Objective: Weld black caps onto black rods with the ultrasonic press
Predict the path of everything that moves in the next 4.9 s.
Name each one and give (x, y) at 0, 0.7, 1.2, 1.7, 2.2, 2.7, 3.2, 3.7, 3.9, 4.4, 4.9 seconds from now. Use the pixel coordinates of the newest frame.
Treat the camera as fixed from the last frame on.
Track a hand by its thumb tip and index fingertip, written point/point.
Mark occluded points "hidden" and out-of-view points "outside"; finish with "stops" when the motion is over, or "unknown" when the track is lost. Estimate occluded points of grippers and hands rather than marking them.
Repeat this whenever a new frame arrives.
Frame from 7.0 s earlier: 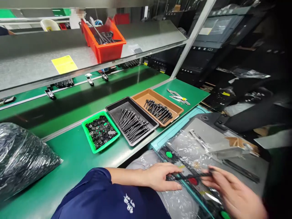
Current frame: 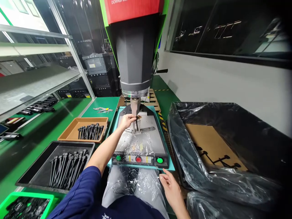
clear plastic film sheet: (136, 161) (136, 161) (136, 161) (136, 161) (136, 161) (136, 161) (137, 162) (135, 161) (136, 157) (130, 142) (131, 132)
left hand: (137, 118)/(136, 118) (135, 119)/(137, 118) (123, 126)/(123, 124) (137, 117)/(136, 119) (133, 116)/(133, 116) (132, 150)/(133, 149) (136, 152)/(138, 151) (134, 146)/(133, 136) (132, 139)/(130, 140) (115, 113)/(112, 115) (110, 110)/(108, 114)
right hand: (161, 175)/(162, 170) (164, 164)/(165, 161) (152, 153)/(152, 151) (163, 162)/(163, 159) (164, 166)/(164, 163) (149, 164)/(151, 165) (151, 152)/(151, 154) (141, 142)/(143, 143) (142, 134)/(145, 136) (149, 143)/(152, 144) (144, 112)/(149, 116)

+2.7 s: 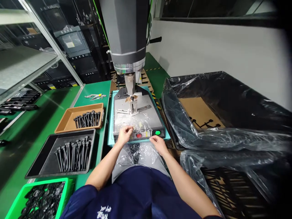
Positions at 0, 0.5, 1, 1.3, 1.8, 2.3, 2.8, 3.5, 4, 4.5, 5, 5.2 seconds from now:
clear plastic film sheet: (137, 139) (138, 138) (137, 138) (138, 135) (130, 123) (129, 114) (128, 108) stops
left hand: (133, 129)/(133, 128) (136, 131)/(137, 129) (134, 125)/(131, 117) (131, 119)/(129, 121) (110, 96)/(107, 100) (104, 95)/(102, 99) (106, 96)/(103, 99) (107, 128)/(107, 127) (119, 139)/(115, 135) (119, 141)/(115, 136) (116, 132)/(114, 131) (116, 125)/(115, 124)
right hand: (150, 138)/(151, 139) (150, 127)/(150, 129) (140, 120)/(142, 121) (140, 112)/(143, 115) (147, 120)/(150, 120) (139, 91)/(145, 94) (138, 88)/(142, 91) (160, 116)/(161, 114) (158, 132)/(163, 129) (160, 133)/(164, 130) (150, 120)/(154, 117) (145, 115)/(147, 112)

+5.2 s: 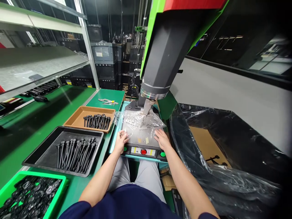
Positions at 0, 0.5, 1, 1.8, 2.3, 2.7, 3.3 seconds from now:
black rod with cap: hidden hidden hidden (145, 118) (147, 121) (140, 138) (125, 147)
clear plastic film sheet: (141, 121) (140, 123) (138, 138) (140, 154) stops
left hand: (126, 133)/(123, 132) (114, 121)/(117, 121) (116, 146)/(114, 142) (124, 174)/(123, 173) (127, 167)/(128, 165) (133, 150)/(133, 143) (126, 161)/(127, 158)
right hand: (155, 131)/(157, 129) (155, 129)/(157, 131) (162, 148)/(163, 151) (147, 115)/(148, 113) (151, 115)/(152, 115) (149, 129)/(147, 129) (127, 144)/(129, 139)

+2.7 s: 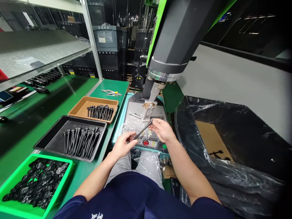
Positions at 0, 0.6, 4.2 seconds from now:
black rod with cap: (143, 130) (128, 138) (138, 152)
left hand: (136, 140)/(136, 133) (128, 150)/(130, 148) (136, 154)/(137, 148)
right hand: (153, 120)/(151, 121) (130, 135)/(132, 129) unknown

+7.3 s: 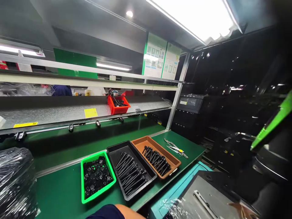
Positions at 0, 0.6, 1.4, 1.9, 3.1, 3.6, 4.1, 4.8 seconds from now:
clear plastic film sheet: (173, 210) (173, 210) (173, 210) (173, 210) outside outside outside outside

